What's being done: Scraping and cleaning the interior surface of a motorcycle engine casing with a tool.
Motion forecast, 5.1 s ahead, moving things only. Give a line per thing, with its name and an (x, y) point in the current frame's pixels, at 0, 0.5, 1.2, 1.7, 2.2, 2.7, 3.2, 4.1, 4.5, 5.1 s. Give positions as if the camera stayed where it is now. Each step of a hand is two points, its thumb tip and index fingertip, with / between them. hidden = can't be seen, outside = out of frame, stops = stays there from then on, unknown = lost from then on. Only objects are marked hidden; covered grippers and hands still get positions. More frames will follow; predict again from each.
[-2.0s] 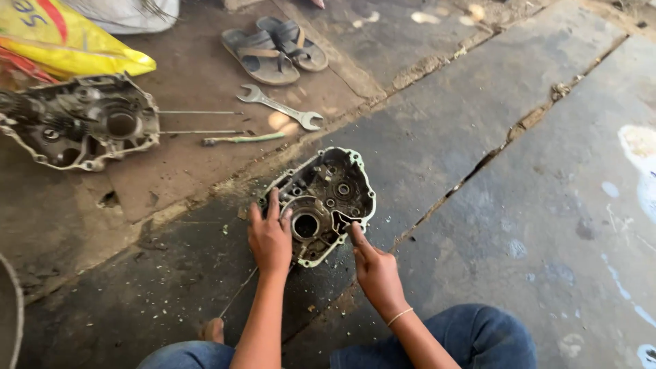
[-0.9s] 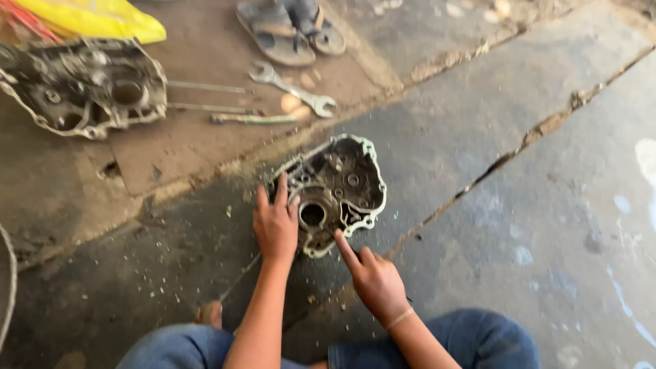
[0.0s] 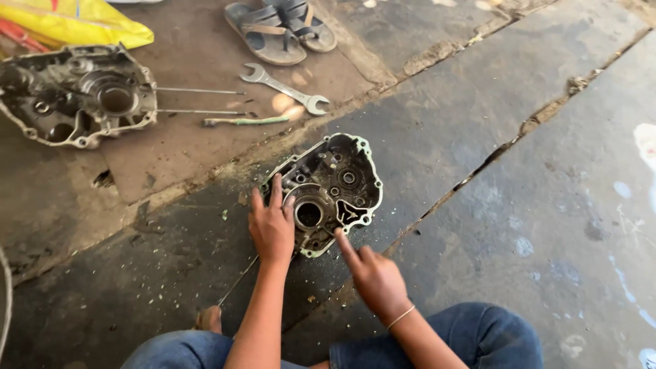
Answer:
right hand: (367, 260)/(345, 228) (361, 264)/(338, 233) (362, 253)/(349, 220) (358, 254)/(351, 220) (358, 250)/(345, 216) (327, 303)/(301, 267) (321, 277)/(316, 243) (325, 270)/(327, 236) (315, 270)/(327, 236) (332, 264)/(343, 231)

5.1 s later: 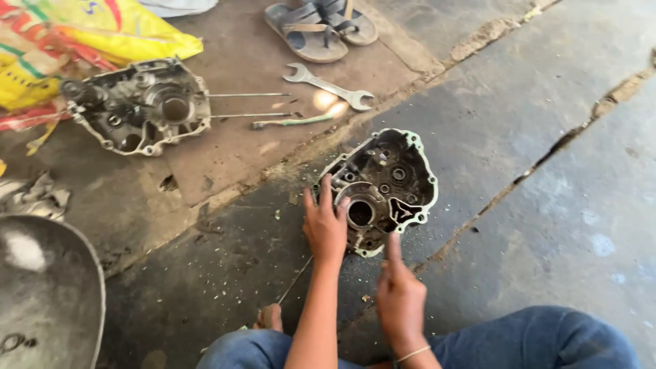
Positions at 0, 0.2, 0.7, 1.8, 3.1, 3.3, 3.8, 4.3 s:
left hand: (345, 198)/(324, 173) (346, 198)/(325, 174) (348, 202)/(327, 177) (337, 204)/(317, 179) stops
right hand: (379, 268)/(389, 233) (370, 273)/(375, 236) (384, 264)/(386, 230) (370, 265)/(354, 251) (367, 256)/(351, 247) (368, 259)/(352, 250) (370, 257)/(351, 250) (377, 262)/(361, 253)

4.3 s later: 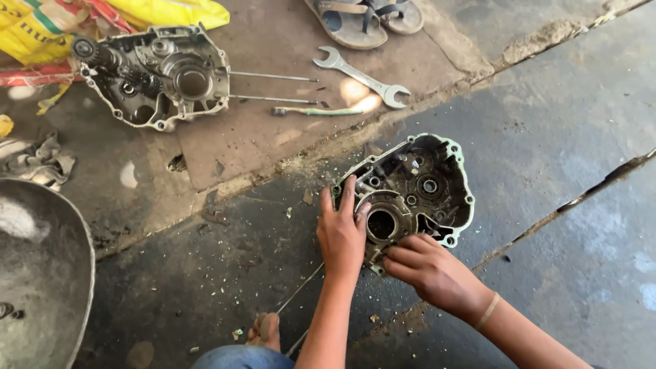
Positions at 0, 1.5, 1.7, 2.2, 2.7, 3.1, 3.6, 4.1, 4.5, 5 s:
engine casing half with green gasket residue: (404, 202) (410, 198) (419, 195) (421, 180) (410, 204) (411, 197) (409, 198) (412, 203) (410, 203) (407, 216)
flat metal scraper blade: hidden (455, 295) (451, 292) (493, 260) (501, 247) (508, 249) (517, 238) (507, 247) (497, 260) (512, 253)
left hand: (364, 203)/(349, 173) (371, 197)/(355, 172) (380, 192)/(363, 168) (428, 231)/(375, 206) (389, 205)/(345, 188) (384, 205)/(350, 184) (384, 210)/(350, 189) (383, 210)/(352, 187) (380, 212)/(354, 189) (380, 228)/(351, 201)
right hand: (404, 274)/(388, 262) (446, 273)/(444, 261) (451, 267)/(450, 268) (496, 238)/(497, 227) (496, 244)/(504, 242) (491, 250)/(497, 249) (512, 232)/(515, 232) (492, 235)/(503, 237) (478, 252)/(485, 258) (508, 244)/(513, 247)

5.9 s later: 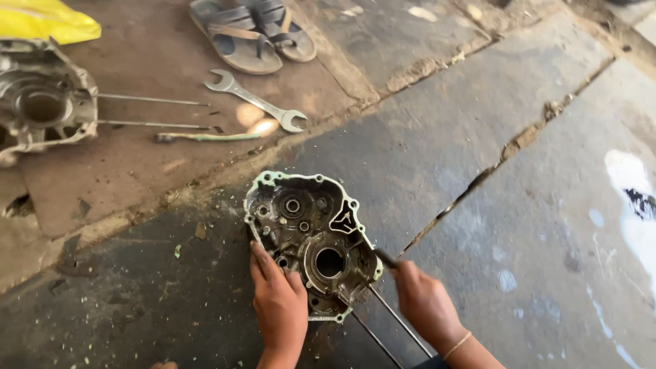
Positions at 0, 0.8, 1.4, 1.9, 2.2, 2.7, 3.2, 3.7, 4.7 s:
flat metal scraper blade: (404, 274) (397, 295) (389, 289) (398, 275) (403, 277) (399, 275) (396, 273) (393, 270) (399, 267)
right hand: (386, 278)/(393, 275) (388, 292)/(388, 292) (384, 286)/(393, 287) (392, 271)/(400, 269) (390, 281)/(396, 277) (392, 276)/(400, 279) (395, 290)/(388, 274) (390, 280)/(393, 272) (385, 285)/(383, 276)

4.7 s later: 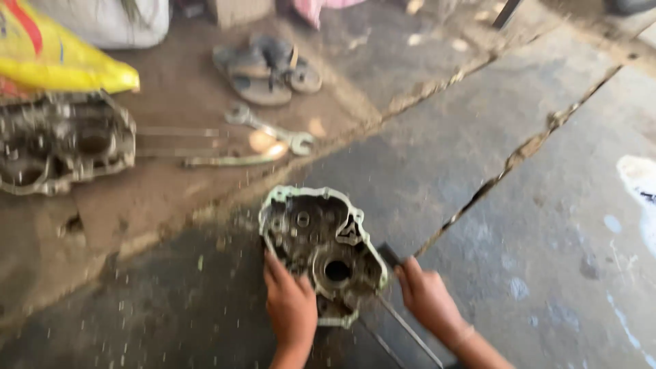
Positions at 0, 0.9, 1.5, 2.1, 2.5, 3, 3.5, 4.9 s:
flat metal scraper blade: (404, 274) (398, 284) (397, 280) (401, 294) (398, 284) (401, 285) (410, 291) (408, 293)
right hand: (391, 292)/(389, 283) (396, 287)/(401, 284) (388, 283)/(399, 281) (388, 293)/(395, 295) (390, 282)/(401, 285) (396, 294)/(396, 280) (396, 292)/(401, 281) (390, 297)/(402, 294)

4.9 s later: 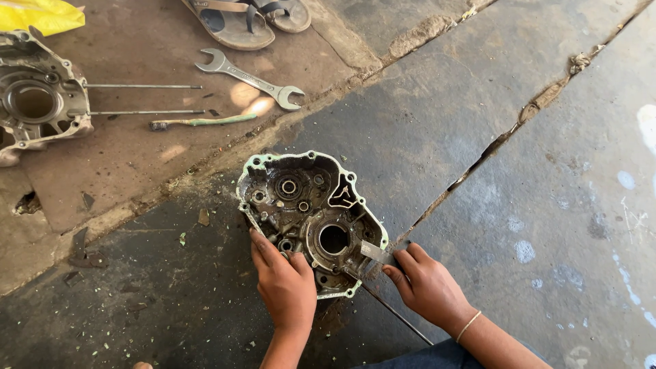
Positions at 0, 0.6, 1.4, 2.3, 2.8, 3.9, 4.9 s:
right hand: (385, 269)/(397, 266) (390, 259)/(392, 248) (388, 266)/(390, 254) (394, 251)/(395, 242) (398, 255)/(400, 253) (396, 256)/(393, 258) (395, 255)/(392, 264)

